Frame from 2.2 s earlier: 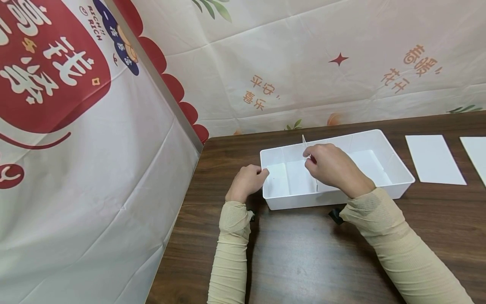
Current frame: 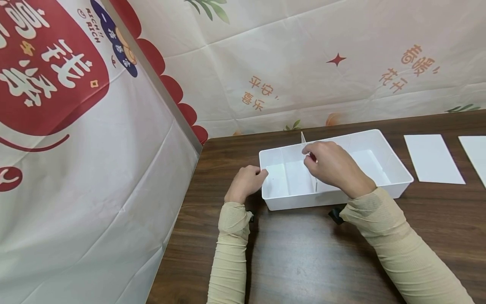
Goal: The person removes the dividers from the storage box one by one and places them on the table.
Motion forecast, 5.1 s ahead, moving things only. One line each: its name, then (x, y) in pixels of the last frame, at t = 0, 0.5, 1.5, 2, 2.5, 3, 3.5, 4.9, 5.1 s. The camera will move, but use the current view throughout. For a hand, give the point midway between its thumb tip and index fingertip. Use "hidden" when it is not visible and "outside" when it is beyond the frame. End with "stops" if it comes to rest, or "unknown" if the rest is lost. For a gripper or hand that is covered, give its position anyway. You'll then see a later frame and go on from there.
right hand: (315, 156) (315, 155) (315, 153) (316, 152) (317, 151) (318, 150) (319, 149) (322, 145) (322, 145)

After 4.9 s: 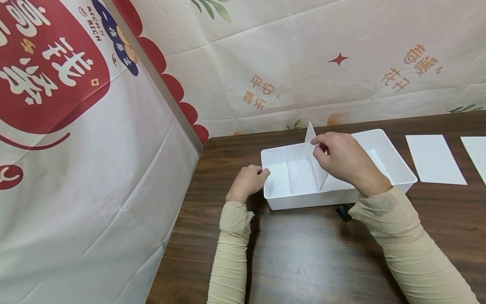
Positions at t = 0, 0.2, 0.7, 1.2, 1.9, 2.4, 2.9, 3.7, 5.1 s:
white plastic divider: (317, 155) (318, 156) (319, 155) (321, 154) (325, 154) (345, 154) (359, 153) (379, 156) (433, 160)
right hand: (323, 145) (324, 145) (325, 144) (326, 144) (333, 143) (353, 144) (369, 144) (391, 147) (452, 147)

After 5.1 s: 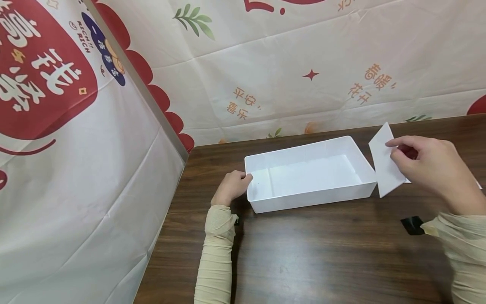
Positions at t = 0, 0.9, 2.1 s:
white plastic divider: (388, 160) (400, 166) (407, 188)
right hand: (402, 148) (411, 155) (415, 180)

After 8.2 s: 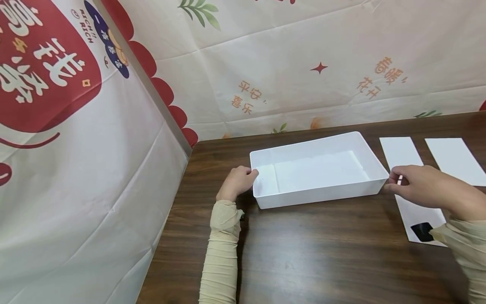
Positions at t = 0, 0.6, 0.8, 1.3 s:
right hand: (397, 187) (363, 177) (354, 175) (335, 172)

